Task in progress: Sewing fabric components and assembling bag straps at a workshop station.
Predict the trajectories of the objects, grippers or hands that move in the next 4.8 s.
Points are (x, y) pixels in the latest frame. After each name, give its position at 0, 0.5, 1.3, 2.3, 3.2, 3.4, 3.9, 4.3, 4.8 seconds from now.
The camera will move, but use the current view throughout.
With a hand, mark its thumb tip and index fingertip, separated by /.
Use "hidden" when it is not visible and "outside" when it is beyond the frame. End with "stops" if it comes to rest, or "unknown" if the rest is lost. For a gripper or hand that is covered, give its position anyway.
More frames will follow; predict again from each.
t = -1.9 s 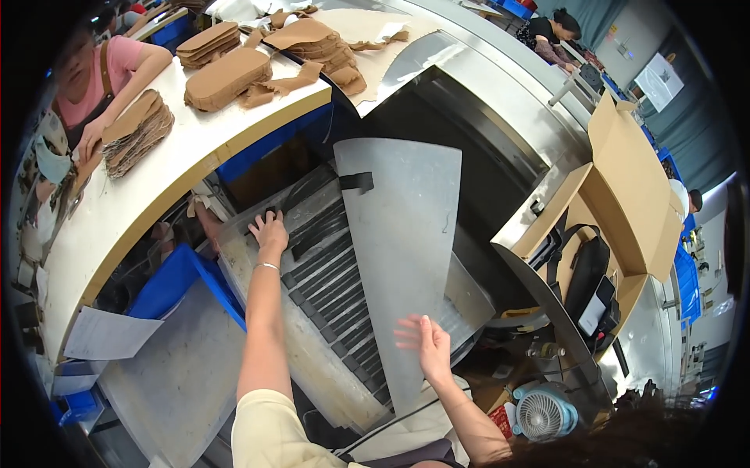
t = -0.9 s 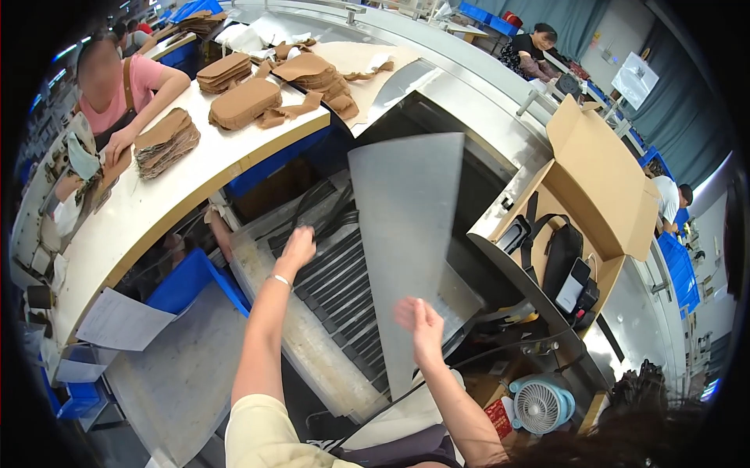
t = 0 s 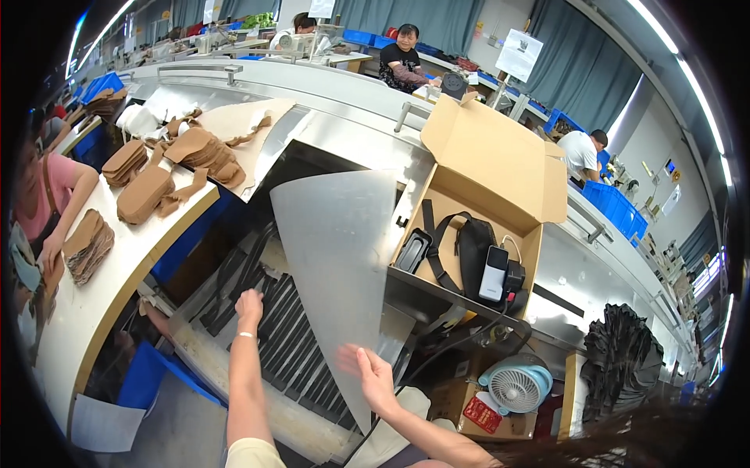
translucent plastic sheet: (337, 269) (334, 261) (313, 248) (371, 313) (529, 344) (385, 447) (99, 425) (191, 454) outside
left hand: (261, 296)/(258, 298) (275, 232)/(260, 213) (358, 375)/(347, 354) (343, 400)/(347, 402) (288, 311)/(293, 283) (111, 306)/(111, 288) unknown
right hand: (358, 350)/(345, 347) (364, 359)/(349, 355) (359, 343)/(351, 338) (431, 250)/(419, 247) (685, 242)/(662, 182) (629, 328)/(626, 283) (466, 388)/(455, 358) (515, 396)/(503, 385) (488, 406)/(477, 399)

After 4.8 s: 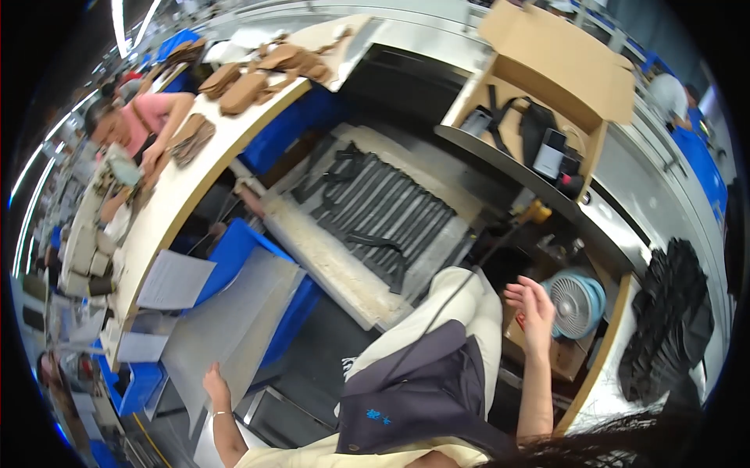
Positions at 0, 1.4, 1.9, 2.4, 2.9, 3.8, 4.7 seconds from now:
translucent plastic sheet: (229, 333) (247, 304) stops
bundle of black zipper strips: (381, 213) (381, 213) (381, 213) (428, 257) (435, 263) (479, 247) (453, 228)
left hand: (216, 378)/(217, 364) (420, 278)/(424, 253) (439, 235)/(432, 229) (434, 247)/(435, 248) (419, 228)/(422, 225) (388, 211)/(387, 211) (372, 235)/(375, 225)
right hand: (529, 287)/(520, 278) (443, 230)/(425, 231) (478, 239)/(464, 239) (438, 230)/(420, 239) (434, 235)/(419, 246) (474, 228)/(458, 233) (445, 196)/(435, 209)

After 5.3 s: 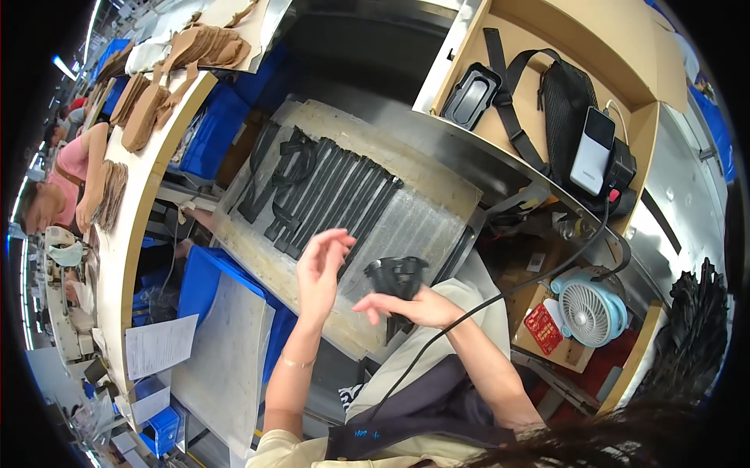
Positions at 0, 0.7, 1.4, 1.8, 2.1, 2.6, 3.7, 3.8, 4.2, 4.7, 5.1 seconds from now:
bundle of black zipper strips: (396, 287) (447, 242) (422, 254) (447, 243) (442, 241) (410, 254) (399, 256) (390, 258) (413, 253) (418, 251) (386, 279)
left hand: (345, 247)/(344, 232) (377, 212)/(375, 209) (382, 277)/(383, 272) (366, 186)/(357, 186) (362, 195)/(357, 193) (379, 272)/(373, 257) (328, 266)/(326, 255) (349, 279)/(350, 267) (316, 193)/(308, 177) (294, 199)/(299, 203) (295, 248)/(295, 241)
right hand: (375, 299)/(362, 309) (441, 216)/(421, 227) (414, 237)/(391, 253) (432, 228)/(418, 246) (433, 219)/(413, 231) (391, 247)/(369, 251) (388, 241)/(365, 249) (364, 261)/(347, 253) (394, 246)/(377, 264) (395, 239)/(377, 250) (358, 277)/(345, 280)

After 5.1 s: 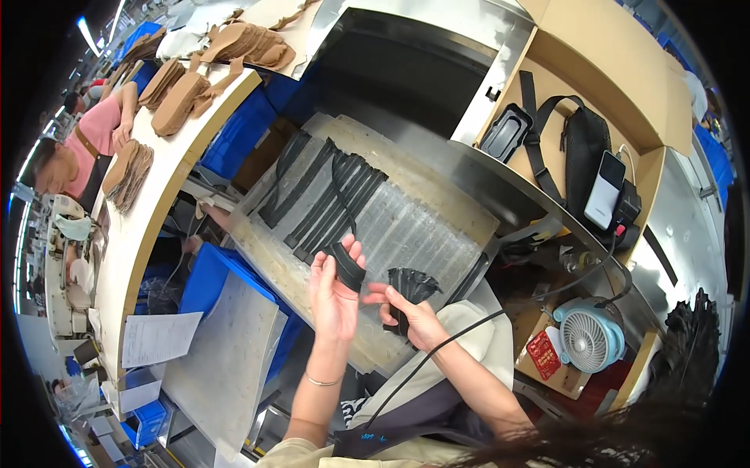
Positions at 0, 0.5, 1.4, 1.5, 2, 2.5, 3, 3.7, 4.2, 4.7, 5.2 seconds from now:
bundle of black zipper strips: (407, 296) (434, 280) (437, 285) (451, 276) (447, 269) (400, 285) (390, 293) (433, 296) (408, 286) (446, 274) (448, 264)
black zipper strip: (302, 184) (302, 184) (302, 184) (302, 184) (302, 184) (302, 184) (302, 184) (350, 283) (376, 303) hidden hidden
left hand: (330, 256)/(330, 250) (358, 305)/(361, 297) (400, 323)/(404, 331) (381, 299)/(390, 313) (333, 172)/(335, 175) (336, 280)/(340, 266) (336, 301)/(333, 291) (348, 287)/(353, 296) (385, 311)/(373, 269) (369, 301)/(371, 281) (369, 204)/(359, 205)
right hand: (386, 290)/(371, 293) (399, 281)/(411, 262) (432, 267)/(416, 287) (443, 263)/(436, 289) (433, 266)/(417, 279) (380, 261)/(368, 275) (373, 292)/(363, 296) (431, 305)/(411, 319) (398, 315)/(371, 288) (438, 269)/(416, 267) (435, 258)/(422, 267)

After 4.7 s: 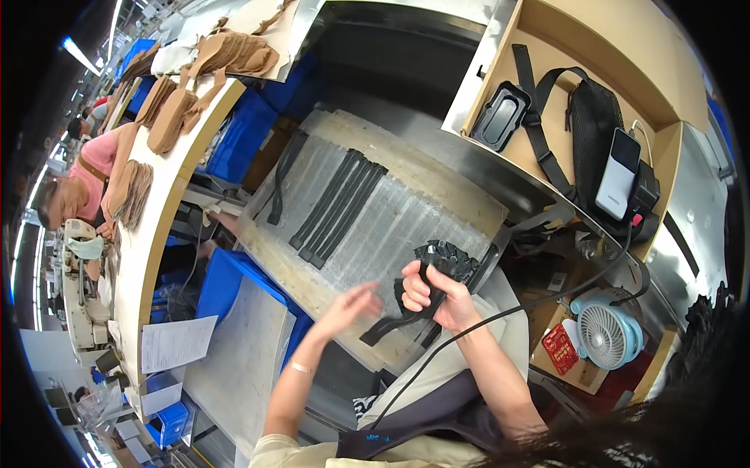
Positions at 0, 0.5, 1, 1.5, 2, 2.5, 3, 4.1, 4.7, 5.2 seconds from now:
bundle of black zipper strips: (438, 275) (444, 255) (376, 289) (398, 299) (394, 294) (422, 281) (434, 256) (399, 277) (392, 283) (388, 299)
black zipper strip: (280, 179) (280, 179) (280, 179) (280, 179) (280, 179) (280, 179) (280, 179) (281, 180) (317, 227) (361, 297)
black zipper strip: (323, 197) (323, 197) (323, 197) (323, 197) (323, 197) (323, 197) (352, 180) hidden hidden hidden
left hand: (372, 301)/(374, 281) (369, 202)/(360, 203) (372, 311)/(377, 302) (360, 301)/(369, 288) (370, 320)/(385, 323) (356, 239)/(358, 240) (356, 188)/(353, 192) (291, 197)/(284, 193) (325, 257)/(323, 244) (365, 320)/(377, 314)
right hand: (429, 270)/(406, 269) (429, 258)/(416, 267) (365, 283)/(354, 293) (387, 305)/(375, 311) (383, 313)/(365, 293) (414, 286)/(415, 308) (424, 255)/(407, 271) (409, 286)/(394, 294) (391, 259)/(389, 271) (374, 294)/(379, 300)

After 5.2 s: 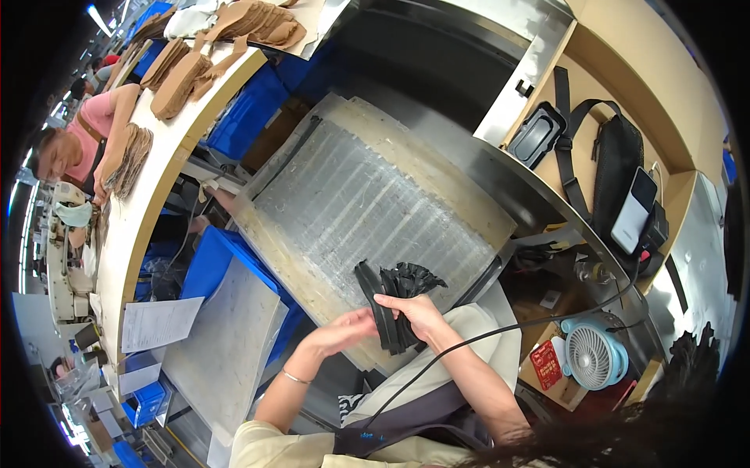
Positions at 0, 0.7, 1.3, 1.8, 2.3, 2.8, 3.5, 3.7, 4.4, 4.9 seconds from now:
bundle of black zipper strips: (398, 302) (420, 297) (542, 391) hidden outside outside outside outside hidden hidden
left hand: (367, 318)/(379, 312) (397, 305)/(407, 304) (461, 375)/(479, 355) outside outside outside outside unknown
right hand: (381, 293)/(385, 300) (408, 285)/(389, 279) (546, 363)/(529, 348) unknown

